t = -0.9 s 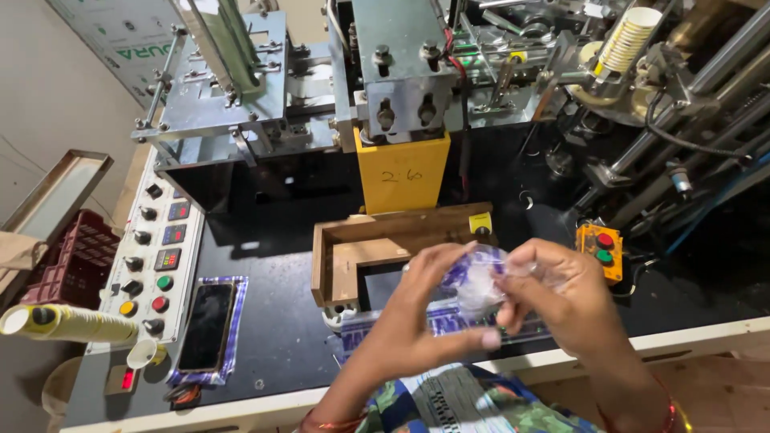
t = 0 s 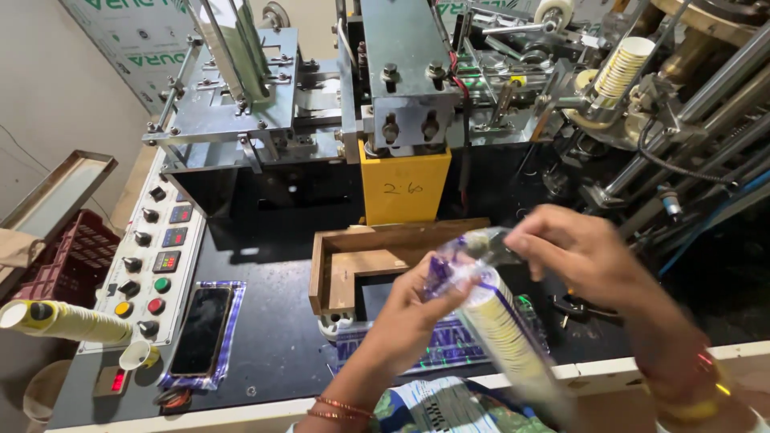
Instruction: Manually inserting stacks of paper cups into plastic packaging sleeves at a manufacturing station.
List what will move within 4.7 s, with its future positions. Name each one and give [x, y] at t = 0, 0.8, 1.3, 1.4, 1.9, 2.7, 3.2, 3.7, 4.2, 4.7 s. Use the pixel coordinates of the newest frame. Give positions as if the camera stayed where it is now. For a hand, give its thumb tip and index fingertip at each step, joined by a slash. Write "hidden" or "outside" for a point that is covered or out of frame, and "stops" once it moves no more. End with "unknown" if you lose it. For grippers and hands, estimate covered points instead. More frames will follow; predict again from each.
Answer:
stack of paper cups in a printed plastic sleeve: [503, 331] [426, 324] [442, 334] [436, 332] [460, 308] outside outside hidden hidden hidden
single yellow paper cup: [472, 237] [472, 237] [472, 237] [472, 237] [472, 237] [340, 250] stops
left hand: [470, 289]/[478, 273] [442, 290]/[438, 285] [416, 298]/[427, 296] [423, 296]/[427, 308] [446, 361]/[439, 298] outside outside [271, 372]/[266, 366] [347, 356]/[346, 349] [326, 344]/[321, 343]
right hand: [517, 248]/[508, 243] [454, 274]/[455, 283] [452, 280]/[439, 264] [448, 285]/[435, 265] [516, 214]/[507, 216] [345, 256]/[340, 247] [407, 237]/[408, 225] [472, 293]/[475, 289] [524, 324]/[527, 320] [509, 320]/[517, 321]

